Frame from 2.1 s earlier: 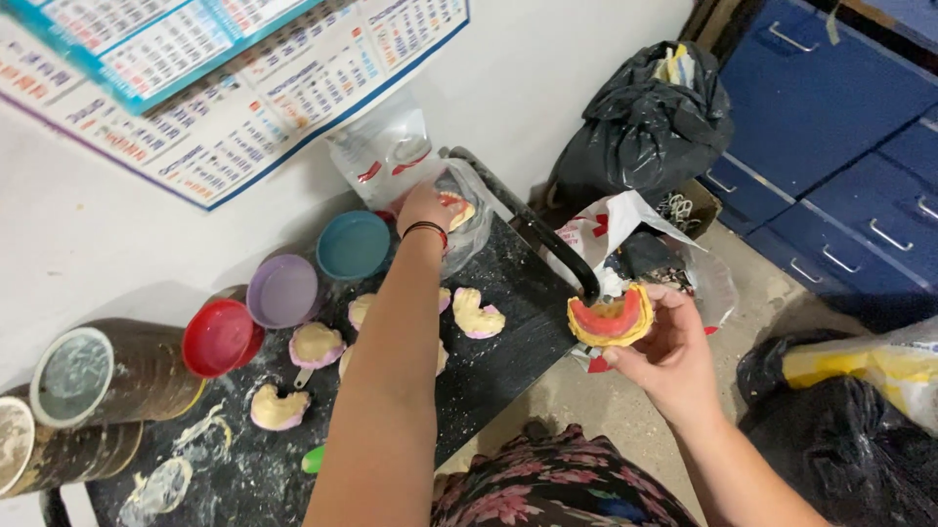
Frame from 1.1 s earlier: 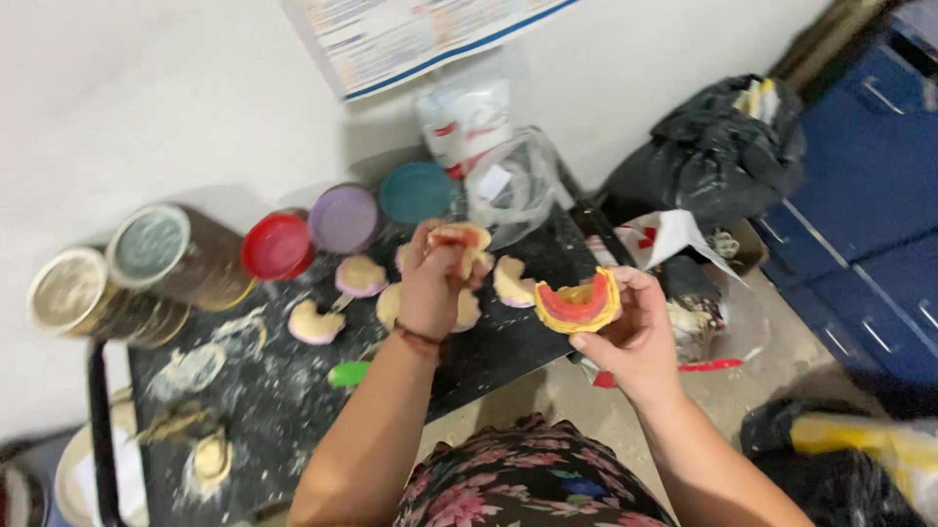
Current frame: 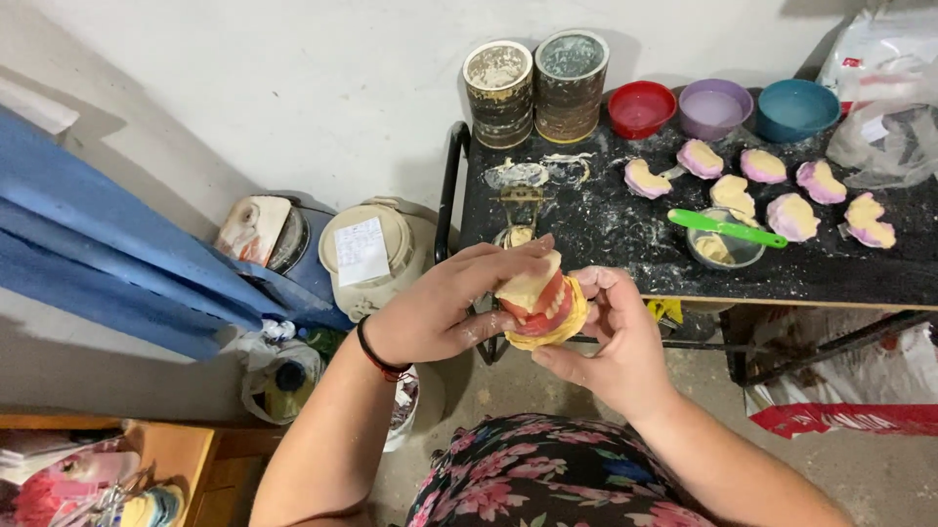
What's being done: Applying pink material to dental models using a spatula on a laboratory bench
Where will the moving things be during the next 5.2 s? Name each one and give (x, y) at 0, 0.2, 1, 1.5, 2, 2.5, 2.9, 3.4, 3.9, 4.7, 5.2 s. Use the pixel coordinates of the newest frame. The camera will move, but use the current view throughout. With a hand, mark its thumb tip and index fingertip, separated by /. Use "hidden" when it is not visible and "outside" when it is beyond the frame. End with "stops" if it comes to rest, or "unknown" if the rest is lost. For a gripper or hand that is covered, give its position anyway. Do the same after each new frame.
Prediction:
yellow dental cast with red wax rim: (553, 321) (560, 332) (726, 311) (731, 309) (678, 332) (546, 333) (496, 351) (515, 253) stops
cream dental cast with wax and teeth: (533, 287) (533, 306) (740, 279) (729, 270) (672, 294) (545, 306) (502, 330) (520, 234) (519, 223) (520, 232) (520, 232)
left hand: (522, 322)/(551, 270) (518, 341)/(546, 290) (722, 362)/(760, 246) (725, 309)/(762, 244) (675, 329)/(686, 270) (540, 336)/(536, 281) (483, 361)/(497, 314) (504, 266)/(519, 228) (497, 252)/(514, 219) (494, 260)/(514, 232) (496, 258)/(514, 233)
right hand: (531, 359)/(576, 275) (531, 371)/(583, 286) (694, 341)/(749, 271) (719, 336)/(764, 269) (697, 359)/(714, 245) (572, 356)/(575, 284) (513, 366)/(528, 307) (528, 266)/(538, 219) (530, 251)/(534, 211) (534, 253)/(536, 223) (533, 252)/(537, 226)

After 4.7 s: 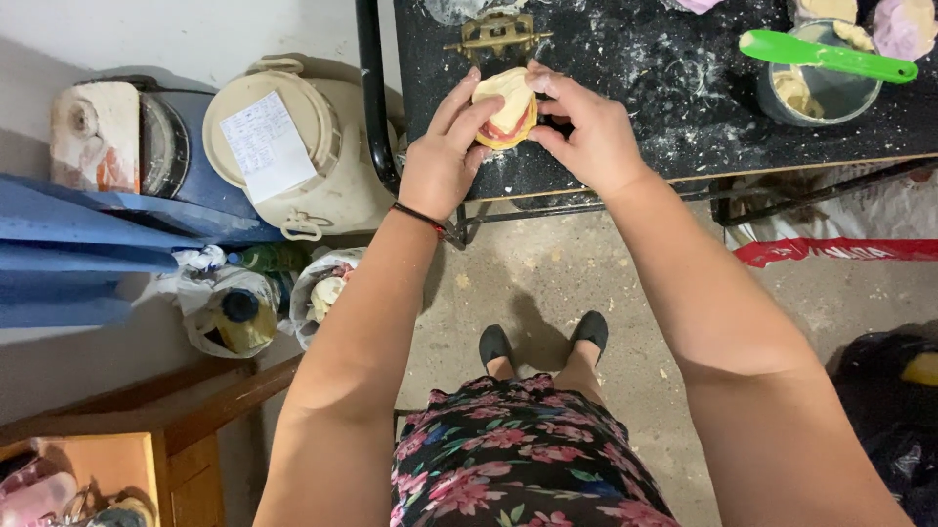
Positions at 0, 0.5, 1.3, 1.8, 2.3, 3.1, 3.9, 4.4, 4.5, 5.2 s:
left hand: (468, 150)/(497, 105) (470, 147)/(497, 106) (470, 143)/(499, 103) (478, 150)/(486, 105) (477, 149)/(487, 106) (488, 147)/(469, 91) (485, 130)/(447, 84) (480, 124)/(447, 88) stops
right hand: (529, 134)/(531, 83) (528, 132)/(532, 88) (524, 130)/(533, 87) (529, 130)/(533, 89) (528, 127)/(533, 91) (554, 66)/(510, 40) (542, 96)/(549, 67) (528, 107)/(536, 81) (528, 107)/(534, 81) (535, 106)/(542, 78)

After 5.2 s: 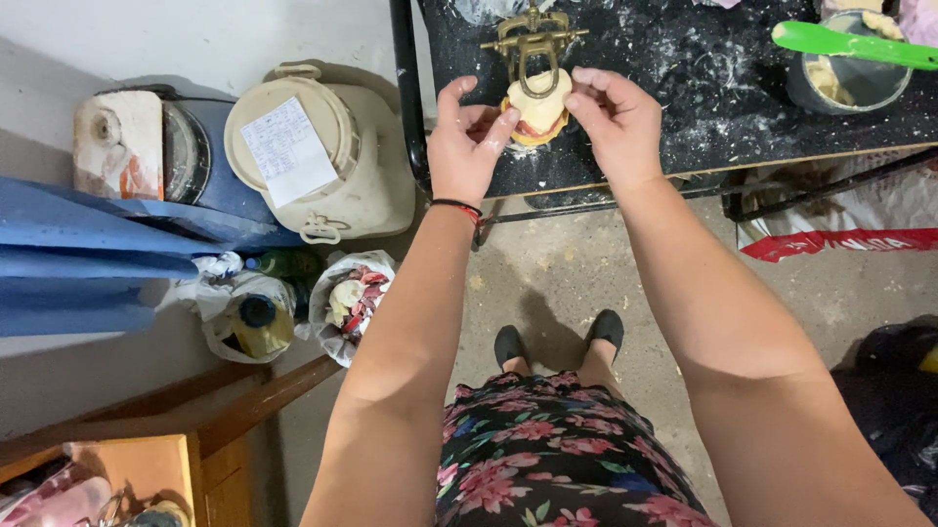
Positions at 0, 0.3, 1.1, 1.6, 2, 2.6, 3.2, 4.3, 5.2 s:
green spatula: (856, 45) (856, 45) (856, 45) (856, 45) (856, 45) (856, 45) (856, 45) (835, 38) (885, 53)
gray plaster mixing bowl: (849, 64) (849, 64) (849, 64) (849, 64) (849, 64) (849, 64) (849, 64) (849, 64) (807, 110)
left hand: (513, 114)/(477, 84) (513, 115)/(478, 84) (511, 115)/(475, 87) (513, 115)/(477, 87) (511, 116)/(477, 88) (511, 116)/(475, 88) (512, 116)/(476, 87) (610, 201)/(605, 172) (788, 107)/(765, 58)
right hand: (568, 99)/(576, 72) (565, 99)/(569, 75) (564, 103)/(571, 74) (563, 102)/(570, 74) (563, 103)/(571, 74) (562, 103)/(569, 75) (563, 103)/(570, 74) (869, 73)/(906, 32) (907, 77)/(877, 77)

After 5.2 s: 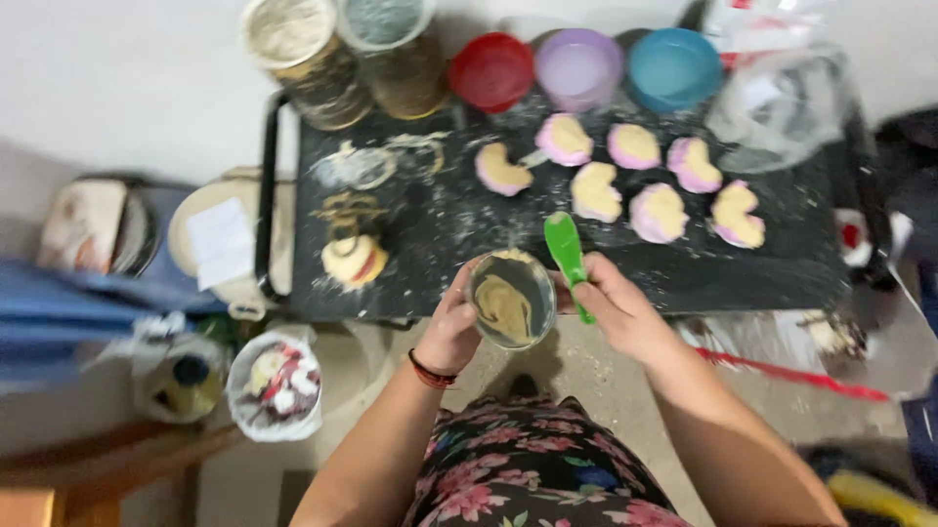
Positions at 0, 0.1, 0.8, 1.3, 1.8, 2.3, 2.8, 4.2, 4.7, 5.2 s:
green spatula: (569, 263) (537, 273) (324, 323) (293, 307) (254, 324) (238, 312) (303, 257) (291, 292) (283, 357) (352, 243)
gray plaster mixing bowl: (510, 300) (469, 309) (357, 345) (299, 320) (286, 320) (257, 319) (284, 310) (254, 322) (237, 319) (289, 372)
left hand: (475, 304)/(493, 254) (434, 313)/(456, 271) (314, 341)/(326, 302) (227, 315)/(280, 272) (234, 306)/(263, 262) (229, 304)/(233, 268) (273, 308)/(265, 263) (246, 313)/(240, 279) (193, 327)/(214, 298) (235, 368)/(276, 333)
right hand: (578, 285)/(567, 280) (551, 290)/(545, 278) (376, 285)/(349, 295) (381, 332)/(335, 316) (318, 329)/(296, 311) (295, 346)/(301, 330) (363, 249)/(331, 233) (335, 303)/(313, 278) (316, 364)/(308, 351) (378, 248)/(378, 230)

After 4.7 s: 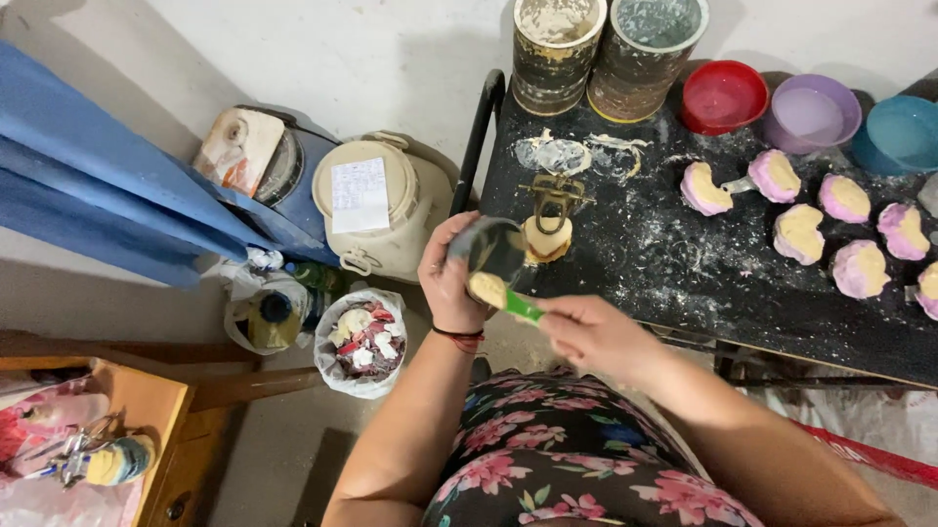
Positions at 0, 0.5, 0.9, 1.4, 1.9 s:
green spatula: (516, 303) (577, 217) (579, 223) (585, 224) (596, 228)
gray plaster mixing bowl: (488, 258) (485, 321) (489, 329) stops
left hand: (458, 254)/(464, 234) (448, 303)/(471, 283) (458, 311)/(475, 291) (462, 311)/(478, 292) (464, 309)/(484, 292)
right hand: (544, 317)/(523, 305) (600, 227)/(600, 211) (604, 231)/(600, 220) (611, 233)/(606, 221) (630, 235)/(616, 223)

